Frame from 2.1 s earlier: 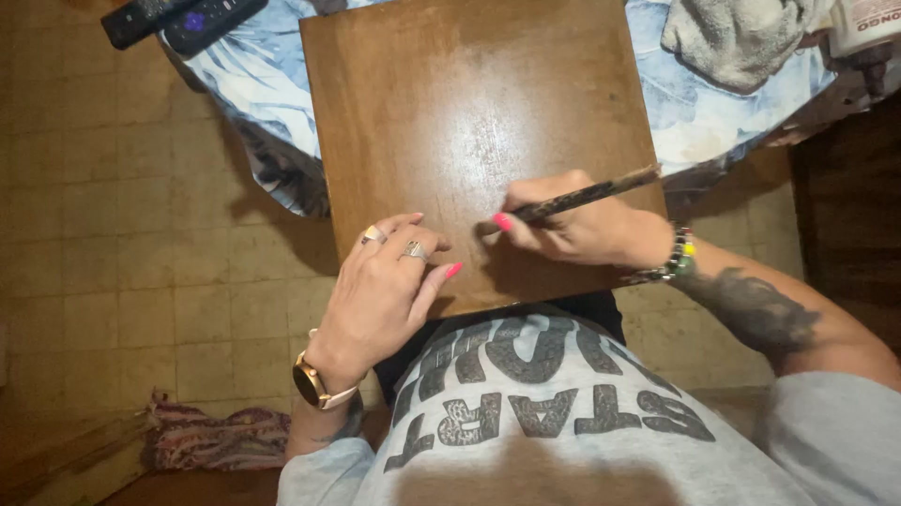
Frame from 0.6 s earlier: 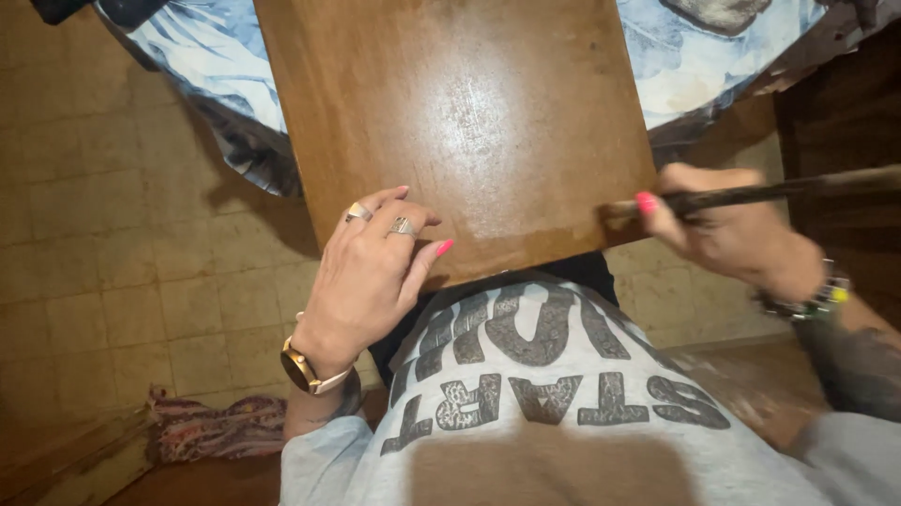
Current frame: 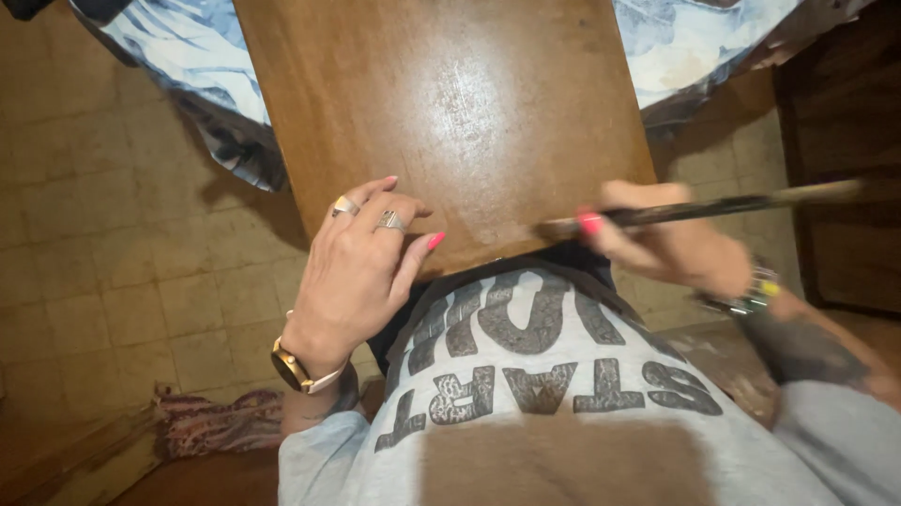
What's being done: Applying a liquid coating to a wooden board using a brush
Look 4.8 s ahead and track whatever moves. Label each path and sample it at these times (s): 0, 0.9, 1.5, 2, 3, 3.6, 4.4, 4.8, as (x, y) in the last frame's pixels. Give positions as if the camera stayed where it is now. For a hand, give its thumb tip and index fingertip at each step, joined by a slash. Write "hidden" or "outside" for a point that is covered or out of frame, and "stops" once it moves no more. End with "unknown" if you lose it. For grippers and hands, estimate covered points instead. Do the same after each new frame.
long dark-handled paintbrush: (697, 209) (828, 201) (843, 185) (835, 154) (786, 83) outside outside outside
left hand: (436, 239)/(422, 221) (450, 237)/(438, 219) (499, 212)/(492, 193) (475, 202)/(468, 187) (468, 199)/(461, 188) (443, 210)/(423, 191) (427, 202)/(412, 193) (428, 211)/(412, 198)
right hand: (593, 226)/(608, 238) (753, 201)/(767, 224) (715, 192)/(737, 217) (756, 155)/(749, 174) (714, 152)/(729, 158) outside outside outside

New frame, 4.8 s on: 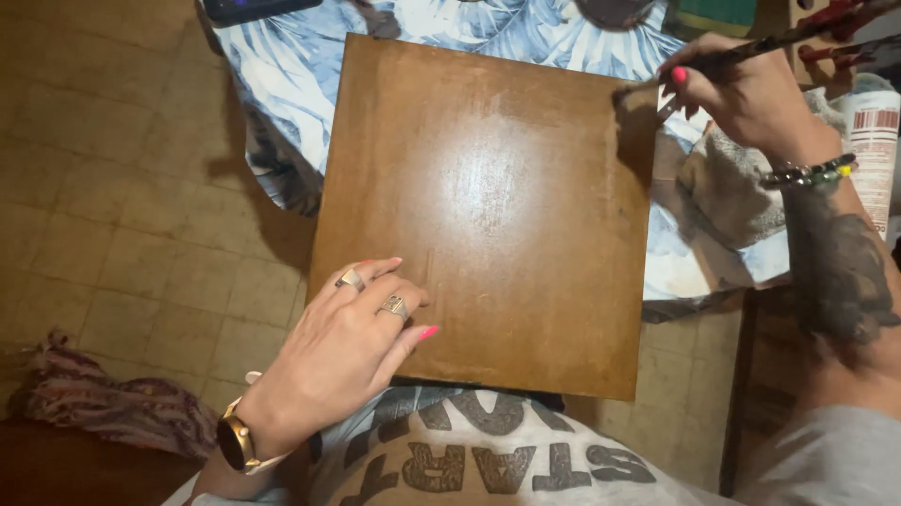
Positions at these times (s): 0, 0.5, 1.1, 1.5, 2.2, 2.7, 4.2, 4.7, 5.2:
long dark-handled paintbrush: (746, 51) (665, 265) (517, 279) (516, 218) (504, 267) (471, 240) (397, 298) (391, 250) (379, 283)
left hand: (428, 331)/(419, 310) (357, 296)/(345, 269) (319, 313)/(294, 293) (310, 312)/(288, 290) (293, 314)/(275, 290) (282, 310)/(253, 290) (253, 281)/(241, 266) (253, 279)/(239, 264) (256, 280)/(235, 255)
right hand: (672, 71)/(669, 67) (598, 299)/(588, 296) (470, 274)/(462, 266) (440, 268)/(449, 264) (443, 256)/(440, 248) (420, 245)/(421, 234) (358, 321)/(363, 315) (345, 289)/(352, 285) (331, 321)/(337, 312)

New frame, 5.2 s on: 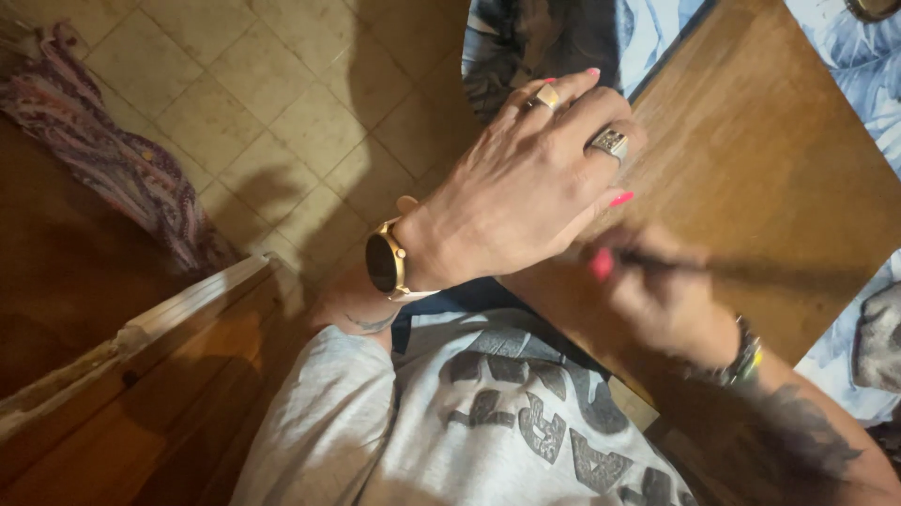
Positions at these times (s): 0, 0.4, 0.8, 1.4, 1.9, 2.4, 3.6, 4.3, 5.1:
long dark-handled paintbrush: (718, 270) (602, 380) (626, 406) (673, 412) (688, 411) (688, 386) (776, 442) (879, 248) outside
left hand: (624, 195)/(619, 153) (622, 202)/(625, 158) (639, 216)/(649, 171) (630, 219)/(653, 171) (641, 223)/(651, 179) (640, 225)/(636, 188) (651, 235)/(616, 209) (651, 218)/(667, 185) (636, 161)/(663, 95)
right hand: (607, 267)/(604, 257) (553, 357)/(546, 334) (580, 381)/(573, 370) (625, 382)/(591, 358) (620, 386)/(605, 366) (657, 349)/(632, 351) (688, 404)/(673, 385) (756, 251)/(747, 248) (876, 119)/(861, 109)

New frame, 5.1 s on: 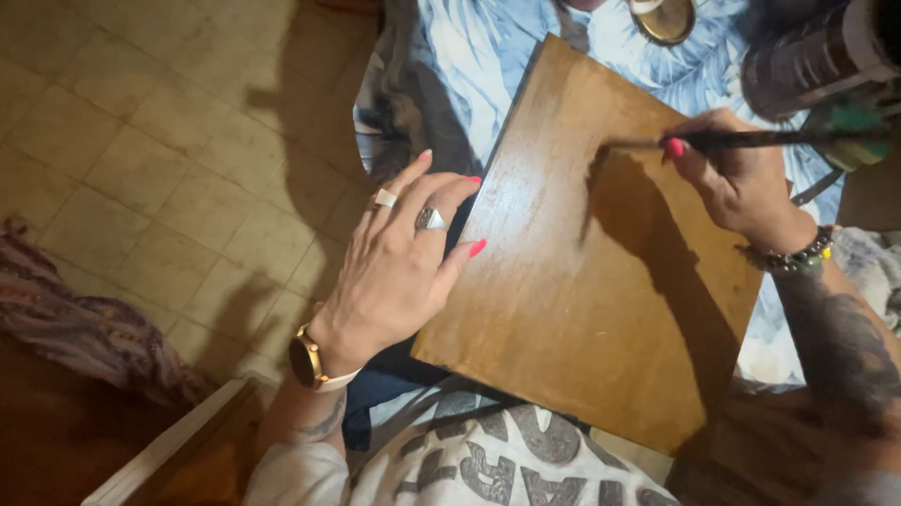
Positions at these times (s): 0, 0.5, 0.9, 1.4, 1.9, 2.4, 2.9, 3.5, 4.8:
long dark-handled paintbrush: (753, 139) (742, 128) (705, 254) (703, 279) (643, 210) (646, 140) (677, 89) (644, 78) (672, 60)
left hand: (475, 241)/(471, 186) (471, 239)/(471, 188) (469, 234)/(467, 187) (456, 230)/(458, 179) (450, 231)/(450, 178) (447, 225)/(442, 176) (446, 228)/(440, 177) (442, 227)/(436, 176) (437, 224)/(431, 174)
right hand: (678, 143)/(669, 136) (651, 153)/(646, 157) (615, 283)/(601, 272) (587, 267)/(587, 267) (586, 197)/(577, 204) (591, 145)/(583, 133) (592, 98)/(593, 100) (566, 118)/(564, 118) (616, 73)/(618, 74)

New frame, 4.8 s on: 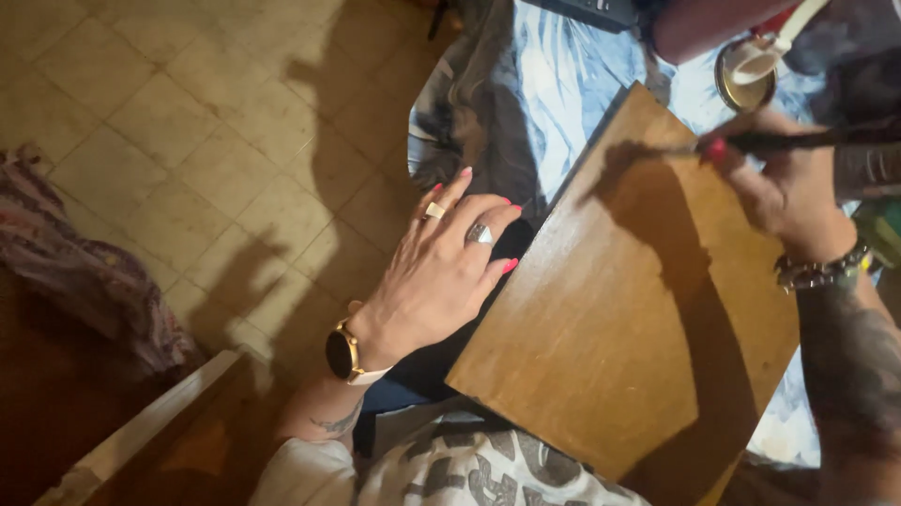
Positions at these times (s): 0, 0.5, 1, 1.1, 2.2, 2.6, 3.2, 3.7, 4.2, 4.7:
long dark-handled paintbrush: (774, 142) (755, 181) (692, 289) (751, 168) (770, 81) (886, 230) (780, 113) (896, 248) (797, 145) (794, 152)
left hand: (508, 262)/(515, 212) (516, 272)/(523, 219) (519, 271)/(526, 219) (517, 270)/(526, 219) (517, 279)/(531, 227) (525, 282)/(539, 232) (528, 284)/(538, 233) (539, 294)/(552, 245) (536, 296)/(553, 247) (541, 304)/(557, 255)
right hand: (713, 142)/(711, 142) (701, 163)/(700, 154) (621, 302)/(606, 294) (676, 181)/(667, 190) (735, 68)/(716, 123) (850, 205)/(849, 229) (740, 102)/(744, 135) (868, 236)/(866, 254) (768, 136)/(762, 162) (753, 142)/(754, 169)

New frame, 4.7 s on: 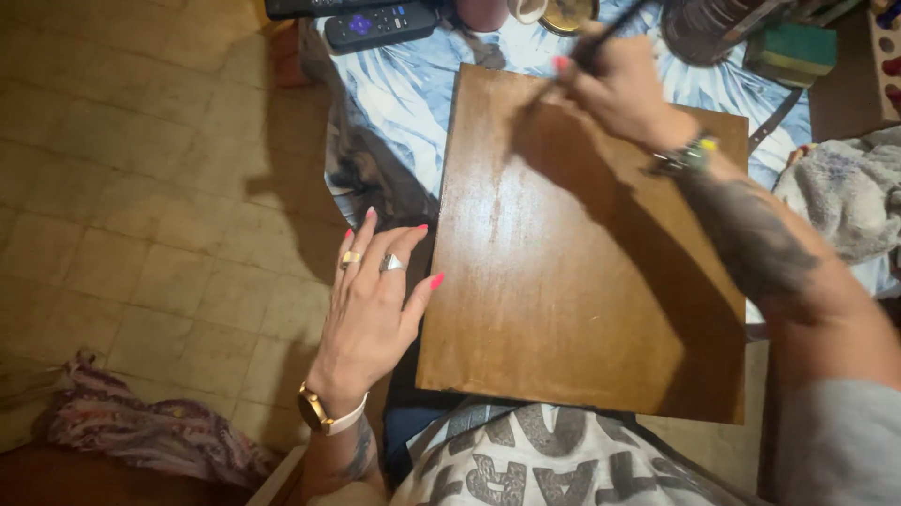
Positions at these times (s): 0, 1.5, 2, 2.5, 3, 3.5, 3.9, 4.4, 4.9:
long dark-handled paintbrush: (594, 46) (629, 81) (748, 106) (609, 95) (664, 115) (769, 152) (576, 127) (656, 155) (775, 172)
left hand: (432, 279)/(422, 235) (437, 279)/(424, 232) (434, 276)/(418, 229) (440, 271)/(432, 232) (426, 240)/(423, 213) (466, 261)/(462, 230) (470, 262)/(465, 231) (487, 272)/(484, 238) (474, 272)/(475, 242)
right hand: (555, 57)/(578, 76) (570, 100)/(597, 115) (687, 118)/(700, 135) (543, 117)/(556, 127) (579, 137)/(596, 151) (689, 171)/(702, 182) (519, 156)/(528, 159) (584, 185)/(599, 186) (687, 200)/(693, 212)

